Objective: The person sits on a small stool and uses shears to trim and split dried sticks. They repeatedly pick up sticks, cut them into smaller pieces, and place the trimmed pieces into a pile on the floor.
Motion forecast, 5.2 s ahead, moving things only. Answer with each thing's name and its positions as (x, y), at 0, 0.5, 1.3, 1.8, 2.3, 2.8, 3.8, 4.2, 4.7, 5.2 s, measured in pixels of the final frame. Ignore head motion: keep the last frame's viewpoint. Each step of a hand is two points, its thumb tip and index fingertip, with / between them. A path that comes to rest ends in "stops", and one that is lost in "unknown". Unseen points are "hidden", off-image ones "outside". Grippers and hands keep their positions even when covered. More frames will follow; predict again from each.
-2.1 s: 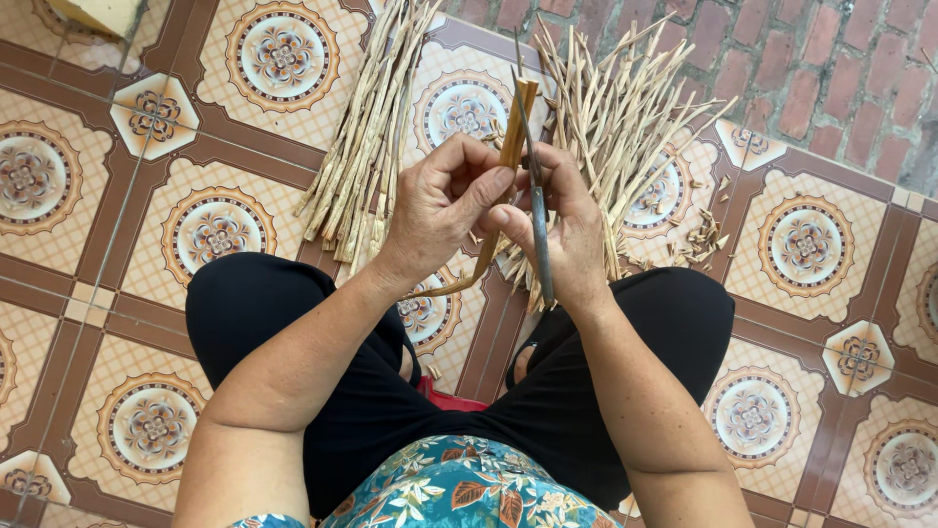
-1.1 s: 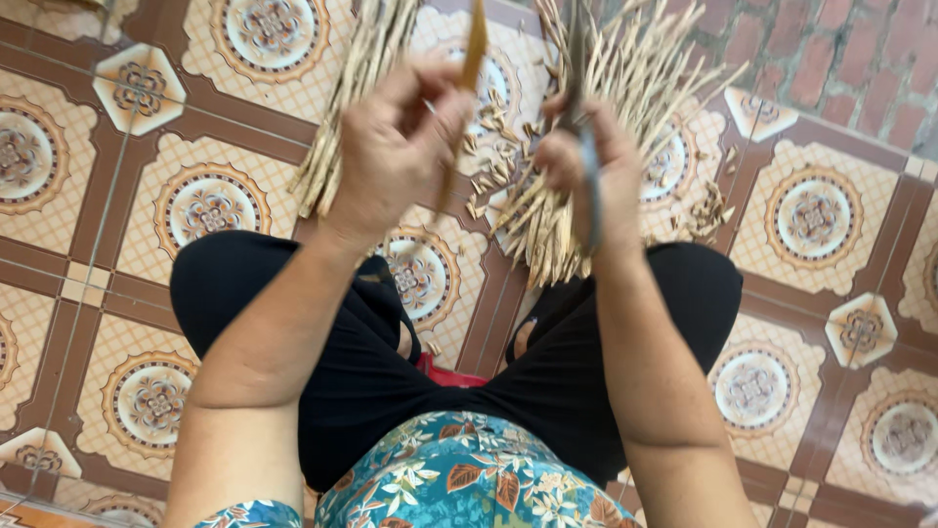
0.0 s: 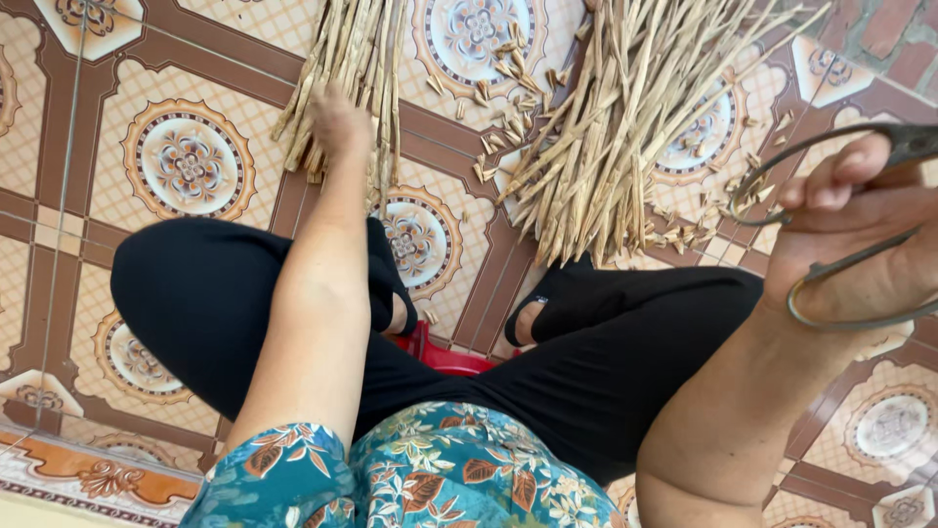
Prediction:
large metal shears: (901, 154) (871, 127) (884, 153) (664, 201) (549, 272) (542, 259) (563, 260) (550, 260) (549, 234) outside
wide golden dried stick: hidden (365, 69) (385, 93) (339, 199) (440, 234) (452, 268) (473, 277) (471, 285) (460, 285) (414, 186)
left hand: (353, 110)/(341, 86) (360, 138)/(340, 122) (387, 96)/(384, 68) (377, 216)/(366, 184) (452, 256)/(447, 222) (458, 275)/(469, 236) (488, 289)/(463, 277) (488, 293)/(465, 277) (478, 275)/(458, 263) (499, 155)/(483, 170)
right hand: outside/(884, 166) (918, 183)/(850, 144) (898, 191)/(815, 146) (615, 228)/(622, 164) (482, 336)/(533, 220) (473, 314)/(532, 208) (492, 314)/(551, 209) (481, 310)/(523, 225) (493, 278)/(523, 222) outside

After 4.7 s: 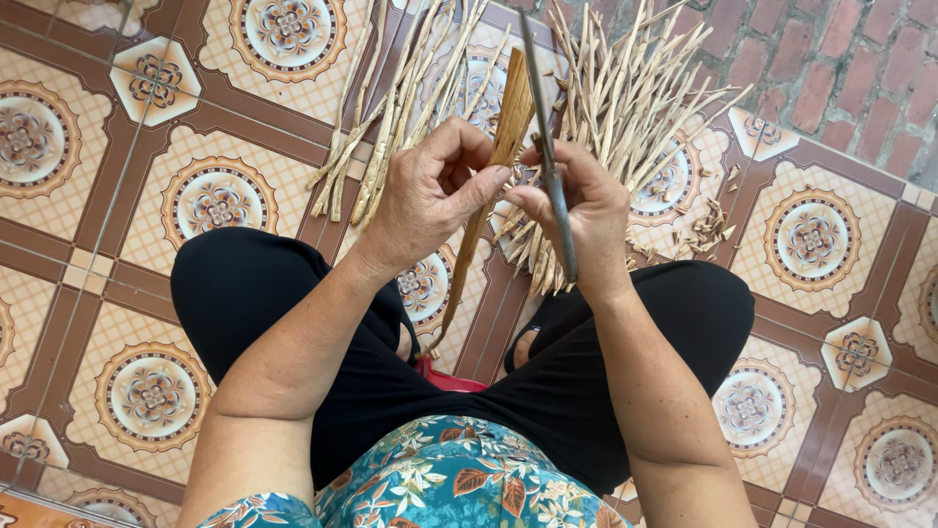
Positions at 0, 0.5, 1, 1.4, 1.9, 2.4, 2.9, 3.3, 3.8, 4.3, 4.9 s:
large metal shears: (548, 158) (812, 138) (836, 128) (805, 107) (797, 97) (660, 102) (700, 86) (661, 94) (579, 142) (540, 141) (532, 146)
wide golden dried stick: (491, 183) (472, 94) (588, 166) hidden hidden hidden hidden hidden hidden hidden hidden
thick wrinkled dried stick: hidden hidden hidden hidden (440, 118) (493, 46) (448, 90) (525, 135) (506, 178) stops
left hand: (504, 173)/(490, 168) (520, 79)/(512, 80) (558, 233)/(571, 228) (431, 173)/(433, 166) (439, 159)/(434, 164) (442, 31)/(448, 23) (462, 108)/(480, 116) (557, 156)/(549, 111) (501, 139)/(513, 114) (484, 119)/(491, 128) (485, 114)/(495, 124)
right hand: (511, 190)/(530, 157) (868, 141)/(822, 99) (866, 146)/(822, 124) (831, 124)/(790, 111) (803, 118)/(768, 109) (612, 110)/(641, 78) (629, 101)/(666, 69) (584, 128)/(621, 85) (519, 201)/(568, 129) (489, 196)/(547, 119) (485, 200)/(535, 136)

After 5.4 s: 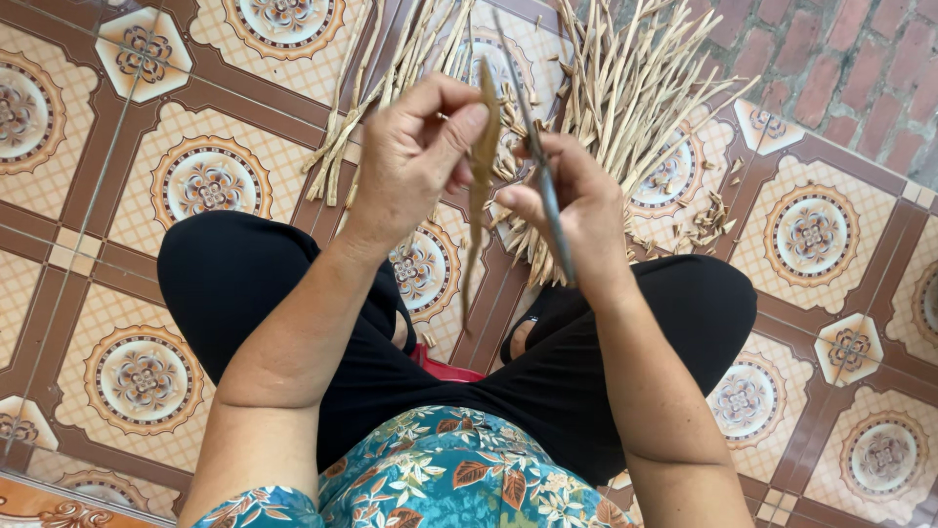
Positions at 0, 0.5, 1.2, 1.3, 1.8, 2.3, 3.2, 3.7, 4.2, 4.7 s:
large metal shears: (539, 158) (855, 143) (809, 84) (808, 77) (796, 72) (592, 143) (533, 158) (831, 106) (846, 103) (806, 70)
thick wrinkled dried stick: (479, 176) (625, 128) hidden hidden hidden hidden hidden hidden hidden hidden
slim dried stick: hidden hidden hidden (424, 114) (487, 71) (490, 94) (500, 139) (597, 119) (614, 144) hidden
left hand: (482, 104)/(489, 112) (616, 188)/(620, 179) (431, 180)/(412, 160) (419, 184)/(407, 173) (488, 114)/(485, 95) (511, 113)/(516, 90) (502, 134)/(496, 128) (605, 139)/(602, 114) (577, 219)/(598, 212) (454, 205)/(443, 197)
right hand: (497, 193)/(518, 152) (889, 131)/(861, 106) (806, 99)/(787, 91) (796, 93)/(779, 89) (774, 78)/(758, 70) (540, 168)/(577, 106) (494, 195)/(524, 137) (824, 106)/(812, 79) (840, 106)/(823, 94) (791, 85)/(780, 81)

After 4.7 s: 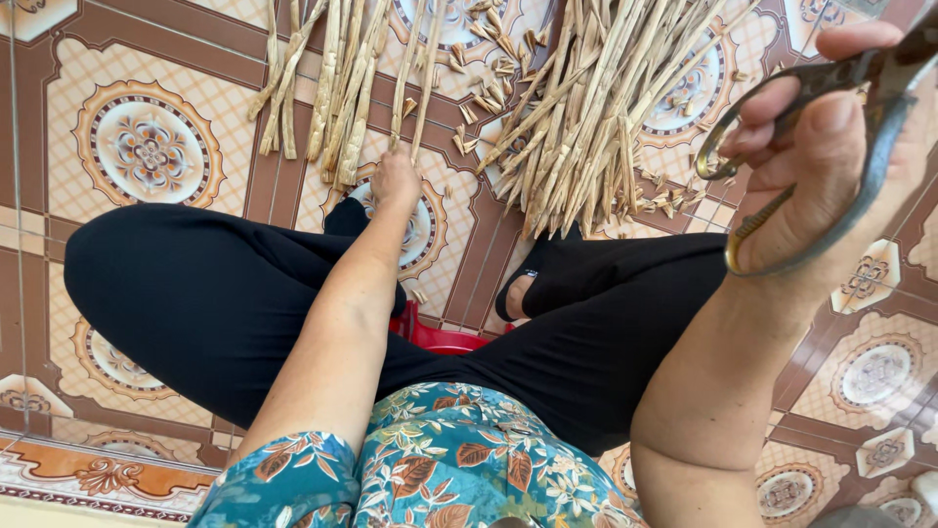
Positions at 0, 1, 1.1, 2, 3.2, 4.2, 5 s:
large metal shears: (865, 85) (724, 166) (689, 165) (529, 224) outside (897, 64) (676, 224)
long tan dried stick: (402, 73) (421, 205) (435, 241) (456, 287) (641, 136) hidden hidden
brown dried stick: hidden hidden hidden hidden (405, 131) (411, 62) (462, 161)
left hand: (416, 166)/(403, 157) (512, 217)/(531, 226) (504, 235)/(507, 216) (452, 212)/(461, 192) (623, 222)/(635, 217) (412, 145)/(394, 145) (472, 211)/(466, 168)
right hand: (835, 120)/(821, 88) (602, 192)/(679, 133) (585, 193)/(652, 129) (467, 278)/(503, 192) outside (876, 102)/(835, 69) (594, 281)/(621, 177)

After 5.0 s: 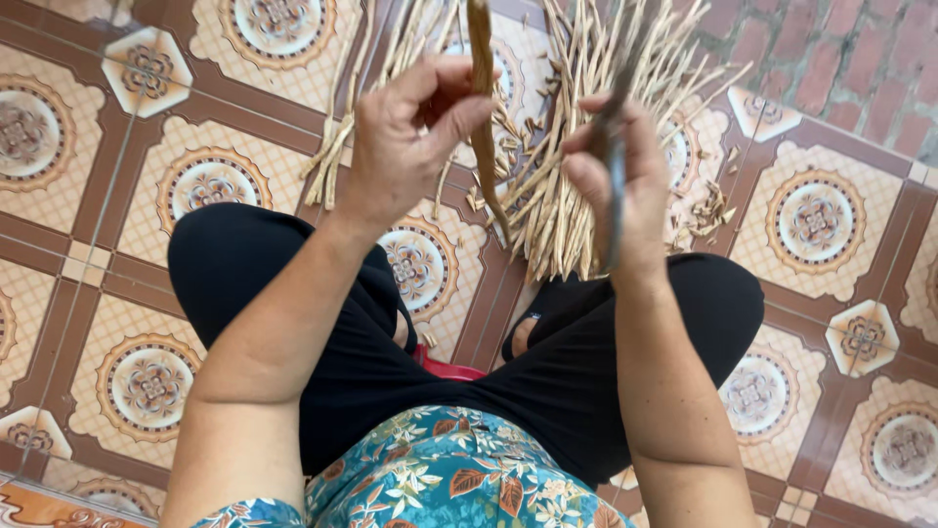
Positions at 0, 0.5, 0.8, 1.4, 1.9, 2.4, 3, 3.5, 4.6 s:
large metal shears: (613, 125) (514, 141) (515, 151) (648, 111) (818, 100) (783, 53) (762, 66) (577, 135) (517, 163)
brown dried stick: (482, 125) (482, 162) (481, 162) (497, 120) (599, 138) hidden hidden hidden hidden
thin dried stick: (453, 128) (453, 128) (453, 128) (453, 128) (453, 128) (453, 128) (505, 55) (459, 102) (468, 179)
left hand: (492, 104)/(490, 83) (483, 139)/(483, 134) (484, 145)/(481, 139) (497, 127)/(495, 118) (577, 213)/(591, 207) (457, 185)/(439, 169) (517, 73)/(530, 62) (459, 102)/(463, 57) (469, 142)/(463, 127)
right hand: (565, 158)/(581, 108) (473, 198)/(508, 124) (472, 204)/(508, 135) (616, 123)/(620, 95) (813, 115)/(785, 95) (755, 78)/(748, 69) (726, 72)/(726, 63) (524, 181)/(554, 122) (478, 211)/(504, 154)

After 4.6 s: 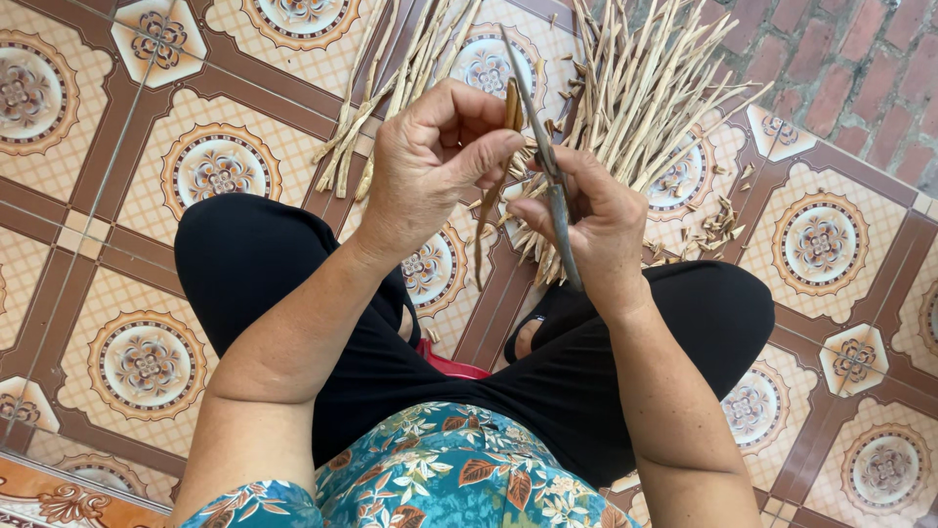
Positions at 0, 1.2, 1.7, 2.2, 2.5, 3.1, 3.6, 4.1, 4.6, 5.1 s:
large metal shears: (550, 164) (830, 88) (801, 78) (777, 76) (678, 113) (682, 113) (613, 115) (561, 141) (557, 141) (587, 140)
curved dried stick: hidden hidden (446, 102) (548, 14) (538, 118) (529, 234) (522, 175) (513, 189) (523, 199) (504, 140)
left hand: (510, 142)/(505, 127) (448, 149)/(444, 151) (409, 170)/(401, 160) (504, 72)/(538, 34) (544, 127)/(555, 101) (579, 184)/(576, 145) (536, 121)/(532, 103) (523, 130)/(522, 105) (521, 114)/(525, 101) (502, 75)/(501, 69)
right hand: (511, 205)/(537, 155) (810, 107)/(796, 93) (777, 95)/(767, 88) (736, 90)/(732, 70) (619, 138)/(636, 98) (593, 155)/(636, 95) (548, 179)/(579, 103) (507, 200)/(559, 115) (505, 197)/(560, 123) (550, 171)/(558, 127)

